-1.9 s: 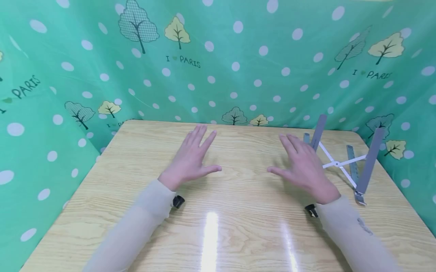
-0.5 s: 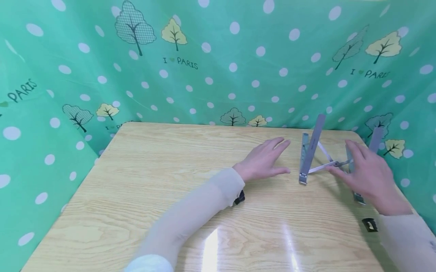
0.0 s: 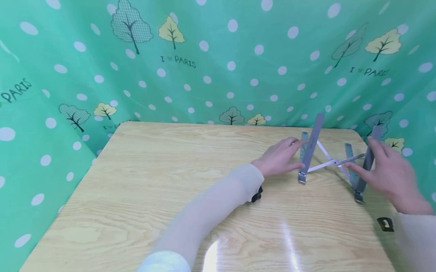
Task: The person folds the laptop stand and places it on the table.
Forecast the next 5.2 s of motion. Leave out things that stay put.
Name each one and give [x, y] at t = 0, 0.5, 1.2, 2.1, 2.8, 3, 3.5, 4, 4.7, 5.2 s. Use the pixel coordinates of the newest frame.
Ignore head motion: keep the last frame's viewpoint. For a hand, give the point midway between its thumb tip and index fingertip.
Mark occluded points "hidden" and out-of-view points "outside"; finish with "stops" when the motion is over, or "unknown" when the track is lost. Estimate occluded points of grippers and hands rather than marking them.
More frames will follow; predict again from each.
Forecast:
gray folding laptop stand: [335, 162] [335, 162] [335, 162] [331, 163] [323, 163] [320, 163] [313, 162] [306, 161] [295, 160] [290, 159]
left hand: [305, 154] [312, 151] [312, 148] [305, 147] [297, 146] [294, 147] [287, 146] [280, 145] [269, 143] [263, 143]
right hand: [358, 152] [367, 152] [369, 156] [367, 151] [358, 149] [355, 149] [347, 147] [339, 145] [328, 143] [321, 142]

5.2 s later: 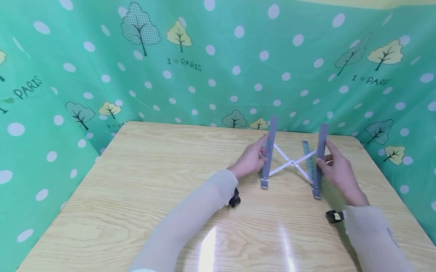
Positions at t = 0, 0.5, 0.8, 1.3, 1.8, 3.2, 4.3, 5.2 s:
gray folding laptop stand: [292, 163] [287, 162] [285, 161] [281, 161] [277, 160] [262, 160] [249, 160] [242, 160]
left hand: [266, 146] [260, 147] [257, 147] [253, 147] [248, 147] [233, 146] [220, 147] [212, 147]
right hand: [324, 147] [317, 146] [315, 146] [310, 145] [306, 144] [289, 144] [274, 143] [267, 143]

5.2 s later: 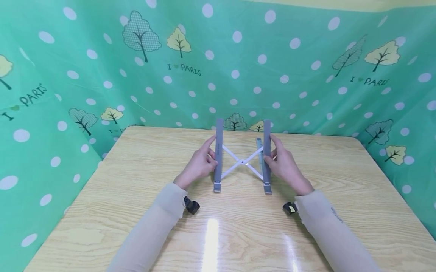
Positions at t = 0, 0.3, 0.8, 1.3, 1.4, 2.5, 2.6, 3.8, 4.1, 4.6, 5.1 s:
gray folding laptop stand: [243, 162] [242, 162] [242, 161] [242, 161] [242, 161] [239, 159] [238, 159] [230, 153] [228, 153] [227, 157] [227, 158]
right hand: [267, 145] [266, 148] [266, 149] [266, 149] [266, 149] [260, 149] [260, 149] [240, 149] [236, 149] [229, 150] [229, 150]

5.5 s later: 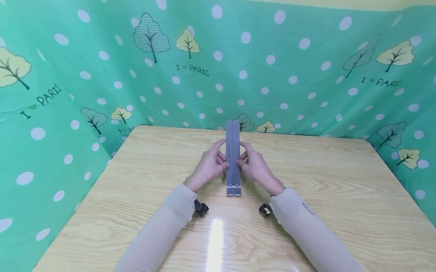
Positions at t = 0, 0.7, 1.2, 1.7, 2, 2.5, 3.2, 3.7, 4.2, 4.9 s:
left hand: [224, 153] [225, 153] [226, 153] [224, 176] [225, 188] [224, 188] [217, 180] [218, 180] [216, 179] [211, 172]
right hand: [237, 151] [237, 154] [238, 156] [244, 136] [241, 134] [240, 135] [245, 137] [242, 132] [244, 134] [250, 141]

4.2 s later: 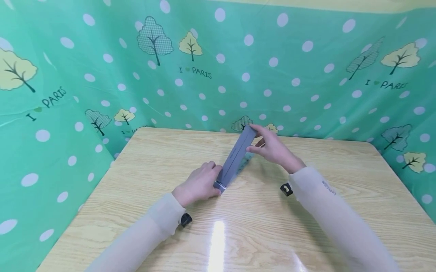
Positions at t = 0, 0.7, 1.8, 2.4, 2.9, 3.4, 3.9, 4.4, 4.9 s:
gray folding laptop stand: [236, 159] [237, 161] [238, 161] [240, 162] [240, 166] [240, 165] [241, 166] [241, 172] [241, 175]
left hand: [219, 181] [213, 174] [203, 179] [203, 170] [204, 163] [207, 165] [209, 164] [215, 160] [219, 157]
right hand: [246, 136] [253, 143] [257, 139] [260, 147] [257, 157] [258, 153] [258, 157] [254, 168] [249, 173]

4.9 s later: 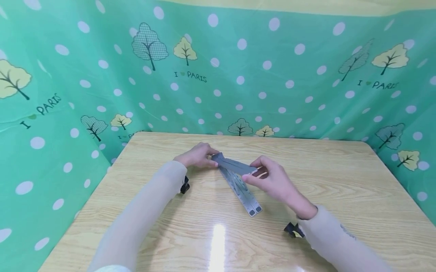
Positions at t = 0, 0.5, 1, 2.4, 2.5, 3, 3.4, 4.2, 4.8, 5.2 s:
left hand: [216, 160] [214, 163] [220, 158] [220, 161] [219, 164] [222, 175] [224, 179] [227, 182] stops
right hand: [245, 174] [248, 173] [241, 179] [246, 172] [249, 172] [250, 170] [246, 175] [239, 181] stops

